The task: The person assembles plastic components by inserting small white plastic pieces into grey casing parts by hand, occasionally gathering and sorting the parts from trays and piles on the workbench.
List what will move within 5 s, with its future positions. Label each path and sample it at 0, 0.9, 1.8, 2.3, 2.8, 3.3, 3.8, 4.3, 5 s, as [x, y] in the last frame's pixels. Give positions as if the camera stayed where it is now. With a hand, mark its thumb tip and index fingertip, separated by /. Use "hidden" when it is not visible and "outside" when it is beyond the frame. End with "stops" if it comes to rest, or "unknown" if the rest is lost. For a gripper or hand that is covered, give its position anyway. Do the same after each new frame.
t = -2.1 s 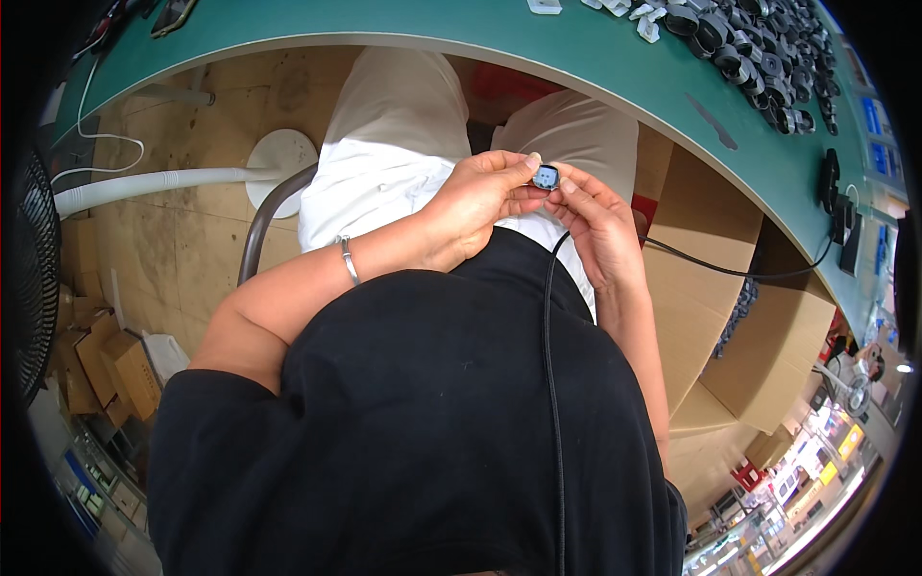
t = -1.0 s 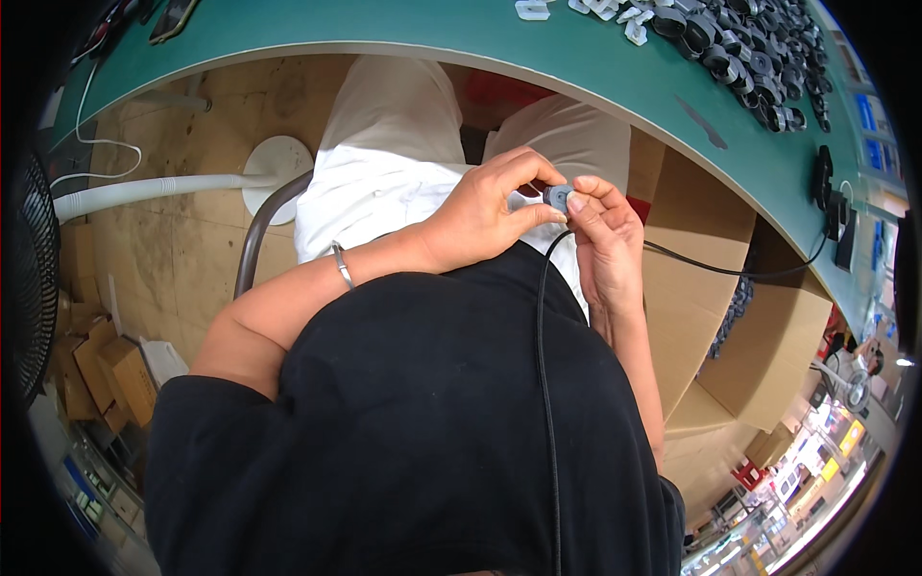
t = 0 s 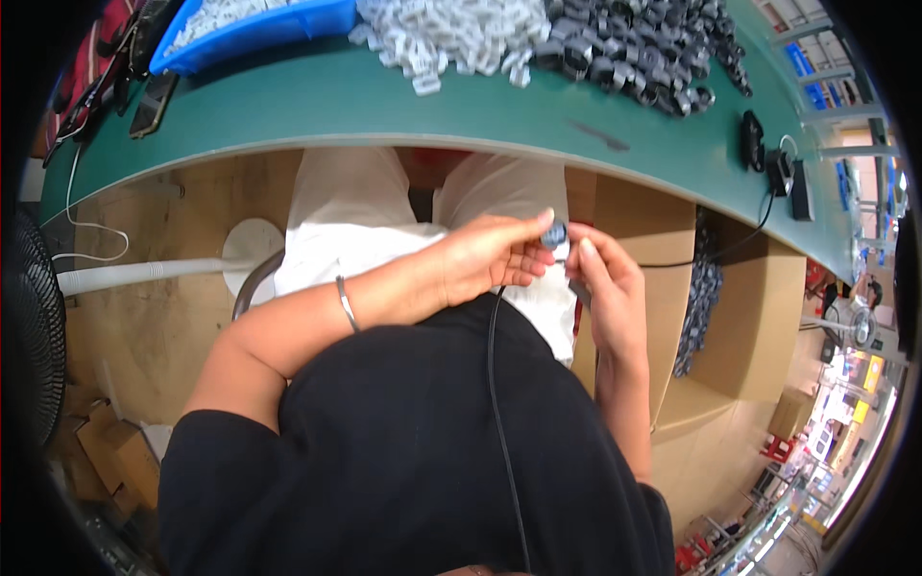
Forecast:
grey plastic casing with white insert: [553, 235] [733, 286] hidden hidden hidden hidden hidden hidden hidden
grey plastic casing: hidden hidden outside [542, 69] [505, 194] [484, 234] [485, 233] [485, 234] [485, 248]
small white plastic insert: hidden hidden hidden hidden [560, 163] [502, 238] [491, 231] [485, 234] [485, 248]
left hand: [549, 221]/[551, 248] [606, 163]/[605, 148] outside [596, 16]/outside [521, 201]/[537, 185] [487, 247]/[493, 213] [489, 250]/[496, 219] [490, 244]/[493, 219] [483, 261]/[485, 233]
right hand: [580, 245]/[567, 229] [734, 290]/[741, 280] [528, 81]/[542, 77] [567, 60]/[567, 59] [569, 170]/[565, 153] [513, 239]/[510, 224] [500, 236]/[502, 222] [497, 237]/[498, 230] [492, 249]/[489, 244]

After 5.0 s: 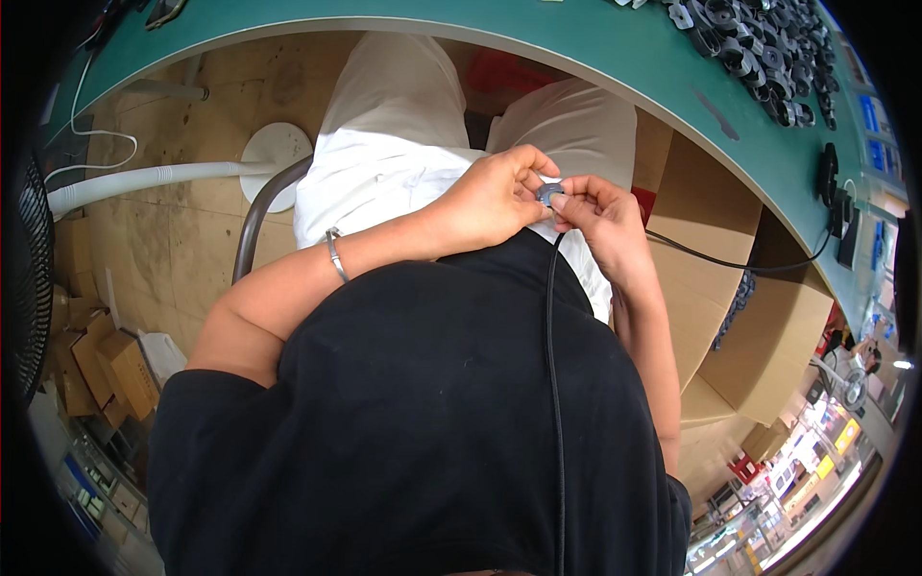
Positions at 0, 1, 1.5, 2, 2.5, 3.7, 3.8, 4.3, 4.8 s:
grey plastic casing: [549, 193] [548, 219] [546, 214] [552, 206] [556, 191] [563, 206] [570, 218] [775, 289] hidden
small white plastic insert: [549, 193] [548, 219] [546, 214] hidden hidden hidden hidden hidden hidden
left hand: [544, 208]/[552, 176] [541, 228]/[553, 193] [541, 222]/[554, 190] [549, 217]/[554, 186] [555, 208]/[562, 182] [555, 225]/[570, 198] [564, 235]/[581, 205] [706, 78]/[726, 61] [709, 45]/[694, 33]
right hand: [556, 196]/[552, 189] [553, 222]/[554, 224] [562, 210]/[550, 213] [552, 216]/[554, 208] [577, 192]/[572, 173] [575, 208]/[580, 191] [583, 218]/[593, 200] [773, 300]/[780, 293] [730, 159]/[736, 144]

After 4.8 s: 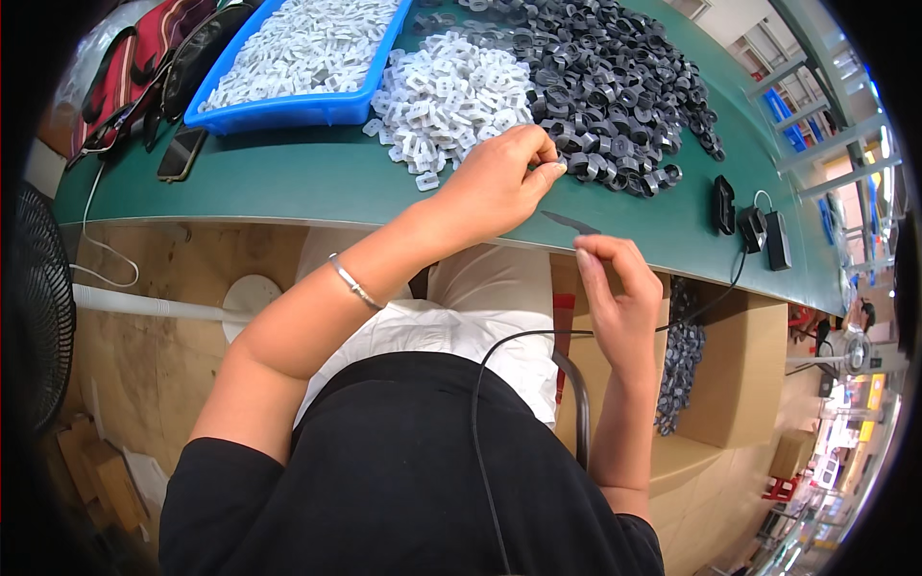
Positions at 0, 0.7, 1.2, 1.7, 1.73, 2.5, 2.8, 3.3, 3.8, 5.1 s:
grey plastic casing: [559, 160] [485, 289] [466, 295] [469, 301] [468, 301] [473, 301] [467, 305] [468, 307] [466, 315] [486, 324]
small white plastic insert: hidden [539, 154] [482, 291] [489, 300] [487, 302] [473, 301] [467, 305] [467, 308] hidden hidden
left hand: [555, 173]/[544, 167] [497, 307]/[499, 280] [478, 310]/[480, 283] [477, 319]/[477, 290] [475, 318]/[475, 289] [471, 318]/[477, 291] [469, 317]/[473, 296] [467, 320]/[471, 297] [460, 301]/[468, 303] [483, 340]/[483, 314]
right hand: [587, 255]/[587, 243] [541, 163]/[552, 163] [492, 303]/[491, 290] [496, 304]/[497, 294] [495, 304]/[496, 296] [484, 300]/[495, 296] [478, 306]/[488, 291] [476, 307]/[474, 296] [470, 317]/[473, 310] [499, 317]/[496, 301]

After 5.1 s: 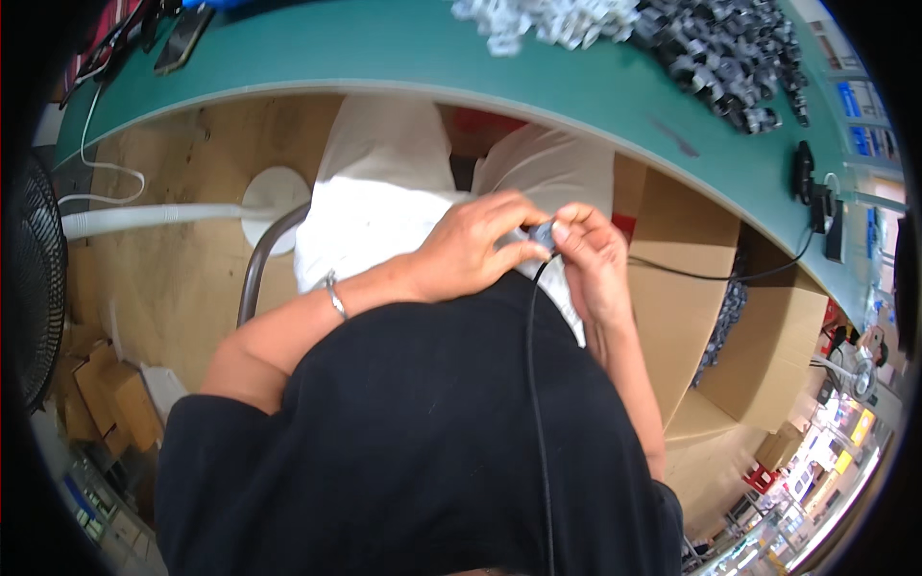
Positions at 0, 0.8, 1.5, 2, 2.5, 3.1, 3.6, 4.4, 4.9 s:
grey plastic casing: hidden hidden [600, 148] [519, 215] [527, 212] [527, 222] stops
small white plastic insert: hidden hidden hidden [642, 35] [580, 198] [549, 216] [537, 222] [521, 232] [522, 226]
grey plastic casing: hidden hidden hidden [490, 229] [495, 233] [493, 243] [480, 256] stops
left hand: [537, 254]/[542, 223] [642, 46]/[666, 29] [596, 94]/[625, 121] [531, 180]/[543, 212] [527, 205]/[539, 200] [522, 209]/[537, 209] [523, 206]/[535, 217] [516, 213]/[527, 223] [513, 209]/[527, 214]
right hand: [559, 229]/[558, 210] [743, 270]/[754, 253] [649, 74]/[656, 53] [654, 38]/[658, 31] [598, 198]/[585, 180] [561, 221]/[555, 209] [550, 228]/[548, 216] [532, 232]/[540, 226] [526, 223]/[520, 224]

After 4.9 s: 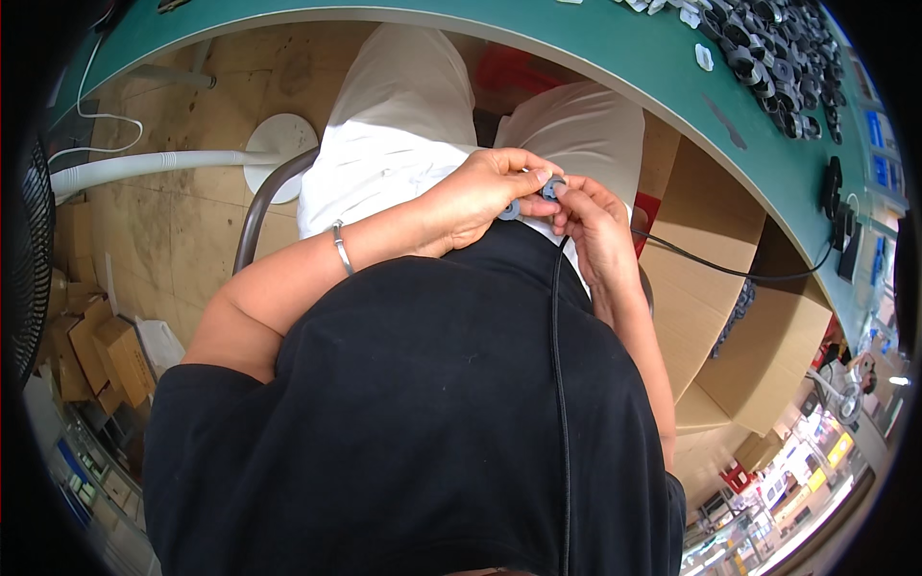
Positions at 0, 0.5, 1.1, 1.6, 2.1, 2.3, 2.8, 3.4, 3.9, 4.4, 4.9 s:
grey plastic casing: [553, 189] [551, 195] [559, 194] [571, 190] [579, 206] [701, 244] hidden hidden hidden hidden hidden
grey plastic casing: [509, 210] [506, 216] [497, 222] [498, 215] [498, 209] [499, 206] [518, 185] [535, 164] [544, 172] stops
small white plastic insert: [703, 56] [703, 56] [703, 56] [703, 56] [703, 56] [703, 56] [703, 56] [581, 166] [553, 172] stops
left hand: [548, 169]/[560, 177] [547, 176]/[547, 190] [566, 172]/[552, 204] [568, 208]/[572, 181] [574, 228]/[575, 197] [544, 170]/[551, 176] [534, 159]/[546, 166] [532, 133]/[555, 164] [546, 144]/[558, 160] stops
right hand: [558, 186]/[551, 186] [552, 196]/[557, 204] [564, 199]/[564, 195] [597, 183]/[587, 166] [585, 209]/[593, 186] [707, 253]/[719, 236] [738, 121]/[746, 102] [602, 165]/[593, 155] [566, 169]/[565, 167] stops

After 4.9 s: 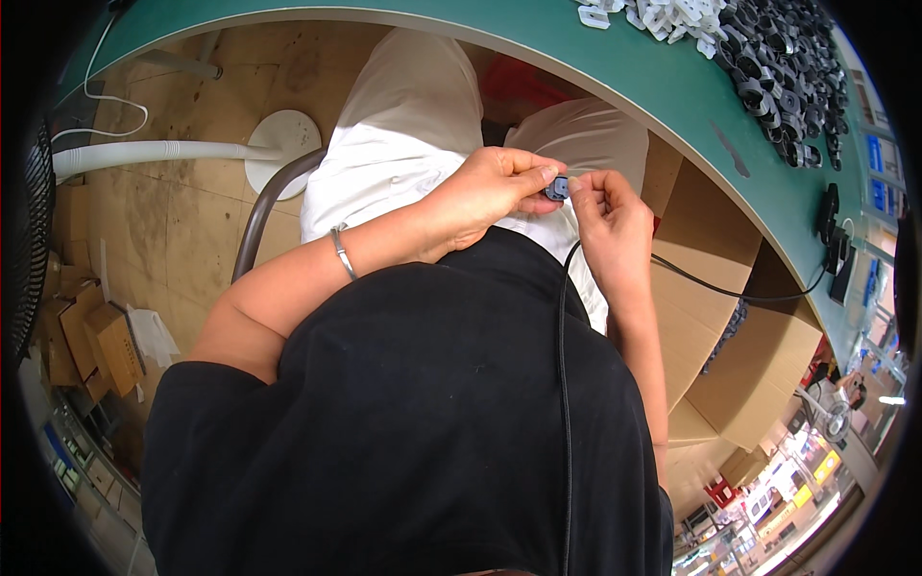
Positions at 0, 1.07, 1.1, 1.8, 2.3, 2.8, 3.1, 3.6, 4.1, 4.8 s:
grey plastic casing: [556, 187] [542, 201] [545, 202] [550, 198] [564, 204] [567, 208] [564, 207] [577, 198] [564, 215] [631, 224]
small white plastic insert: [560, 187] [540, 203] [543, 203] [550, 198] hidden hidden hidden hidden hidden hidden
left hand: [555, 167]/[562, 173] [550, 182]/[542, 181] [551, 181]/[544, 181] [547, 181]/[545, 184] [560, 219]/[580, 169] [558, 223]/[582, 185] [555, 224]/[579, 188] [563, 214]/[592, 176] [559, 231]/[594, 196] [612, 230]/[646, 205]
right hand: [575, 183]/[574, 188] [552, 196]/[549, 191] [554, 197]/[548, 192] [568, 199]/[552, 194] [582, 195]/[563, 206] [590, 195]/[571, 203] [580, 203]/[566, 212] [608, 194]/[586, 200] [570, 210]/[564, 207] [637, 226]/[635, 220]

